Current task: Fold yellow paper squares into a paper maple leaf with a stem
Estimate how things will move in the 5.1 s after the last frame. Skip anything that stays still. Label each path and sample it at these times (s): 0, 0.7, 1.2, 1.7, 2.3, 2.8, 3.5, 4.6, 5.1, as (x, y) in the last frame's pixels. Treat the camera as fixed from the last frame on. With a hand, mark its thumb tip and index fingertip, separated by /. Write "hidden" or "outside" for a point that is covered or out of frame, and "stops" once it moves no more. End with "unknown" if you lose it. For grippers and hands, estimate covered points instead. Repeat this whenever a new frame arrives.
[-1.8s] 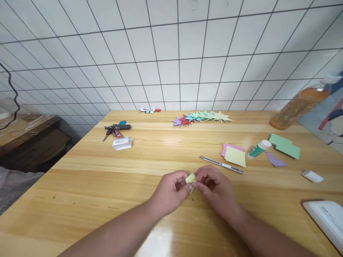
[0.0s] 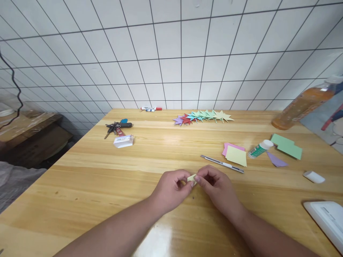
left hand: (195, 182)/(193, 186) (197, 187)/(197, 194) (196, 183)/(192, 187) (195, 184)/(186, 191) (196, 179)/(193, 178) (197, 181)/(193, 181) (196, 184)/(196, 182) (193, 180)/(191, 176) (193, 177)/(191, 175)
right hand: (195, 175)/(197, 180) (199, 173)/(199, 179) (198, 178)/(199, 183) (197, 177)/(200, 183) (197, 178)/(203, 185) (198, 181)/(195, 178) (197, 183)/(196, 180) (200, 179)/(199, 178) (201, 183)/(191, 180)

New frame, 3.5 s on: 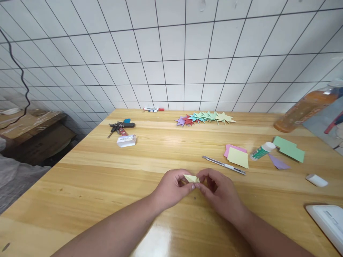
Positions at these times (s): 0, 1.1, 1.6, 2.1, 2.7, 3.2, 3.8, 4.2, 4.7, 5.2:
left hand: (197, 184)/(197, 183) (195, 180)/(193, 176) (195, 177)/(192, 175) (197, 179)/(195, 179) (196, 177)/(191, 180) (199, 183)/(195, 181) (198, 185)/(196, 177) (197, 184)/(196, 176) (197, 183)/(195, 171) (194, 177)/(191, 159)
right hand: (199, 183)/(198, 181) (202, 180)/(201, 179) (202, 184)/(193, 180) (203, 183)/(200, 186) (202, 180)/(200, 169) (198, 180)/(198, 181) (198, 181)/(198, 184) (198, 182)/(198, 185) (198, 182)/(195, 183) (200, 183)/(194, 183)

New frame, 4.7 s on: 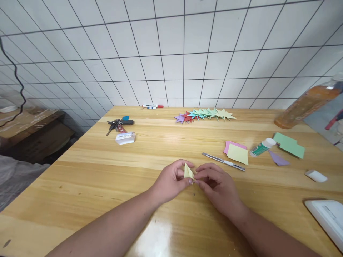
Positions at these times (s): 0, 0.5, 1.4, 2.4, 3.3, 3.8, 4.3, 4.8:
folded yellow paper: (189, 172) (189, 173) (194, 170) (194, 175) (193, 170) (193, 169) (199, 181) (193, 170)
left hand: (196, 180)/(194, 168) (194, 174)/(190, 156) (198, 180)/(196, 182) (199, 181)/(197, 188) (198, 177)/(194, 185) (198, 178)/(194, 187) (199, 189)/(194, 197) (198, 179)/(194, 182)
right hand: (198, 179)/(194, 179) (199, 180)/(193, 180) (198, 172)/(198, 177) (197, 176)/(197, 177) (196, 177)/(199, 181) (198, 175)/(199, 180) (203, 171)/(205, 180) (197, 176)/(199, 183)

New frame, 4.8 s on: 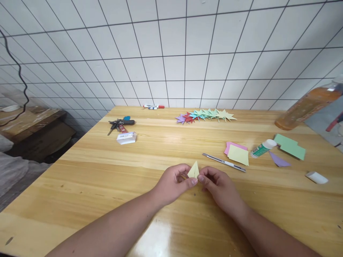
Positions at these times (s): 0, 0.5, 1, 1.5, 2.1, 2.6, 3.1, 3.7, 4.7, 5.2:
folded yellow paper: (194, 171) (190, 173) (192, 173) (192, 178) (193, 174) (191, 175) (190, 173) stops
left hand: (198, 180)/(195, 182) (197, 175)/(192, 182) (195, 172)/(189, 179) (192, 169)/(189, 175) (196, 175)/(194, 175) (195, 174)/(189, 181) (198, 181)/(199, 179) unknown
right hand: (197, 177)/(200, 183) (194, 180)/(196, 184) (194, 180)/(201, 188) (195, 183)/(205, 191) (196, 181)/(205, 188) (202, 181)/(196, 174) (200, 183)/(193, 174) (198, 178)/(196, 179) (196, 177)/(196, 177) (195, 176)/(194, 176)

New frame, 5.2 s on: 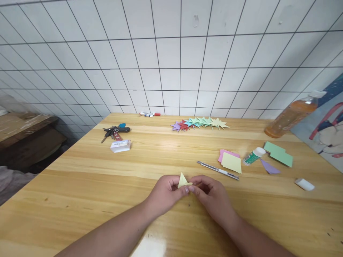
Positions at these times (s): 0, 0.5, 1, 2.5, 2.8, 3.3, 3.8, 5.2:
folded yellow paper: (184, 181) (184, 184) (186, 189) (194, 183) (194, 188) (192, 188) (189, 191) (190, 192)
left hand: (193, 188)/(192, 193) (193, 189)/(190, 197) (191, 185)/(187, 198) (191, 189)/(186, 195) (187, 194)/(184, 199) (187, 193)/(187, 196) (187, 186)/(185, 195) (190, 189)/(188, 196)
right hand: (190, 186)/(189, 185) (191, 185)/(192, 190) (191, 184)/(191, 187) (196, 182)/(197, 174) (191, 194)/(190, 178) (197, 187)/(190, 180) (190, 187)/(191, 187) (192, 183)/(198, 193)

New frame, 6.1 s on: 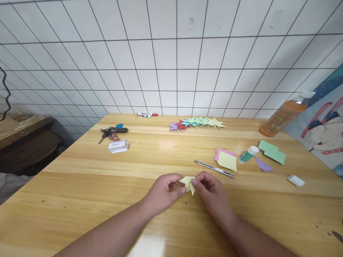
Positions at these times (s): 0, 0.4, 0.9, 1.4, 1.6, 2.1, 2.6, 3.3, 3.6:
folded yellow paper: (189, 183) (185, 189) (188, 183) (184, 183) (184, 180) (184, 182) (183, 181) (182, 185) (184, 180)
left hand: (189, 188)/(188, 188) (185, 181)/(183, 186) (191, 193)/(191, 182) (188, 188)/(188, 188) (189, 188)/(188, 187) (190, 188)/(188, 190) (188, 186)/(186, 189) (189, 186)/(187, 190) (188, 187)/(184, 173)
right hand: (192, 179)/(196, 187) (188, 192)/(191, 198) (191, 181)/(192, 183) (190, 183)/(188, 181) (190, 182)/(189, 184) (189, 183)/(192, 186) (190, 182)/(190, 184) (189, 181)/(190, 186) (190, 178)/(193, 185)

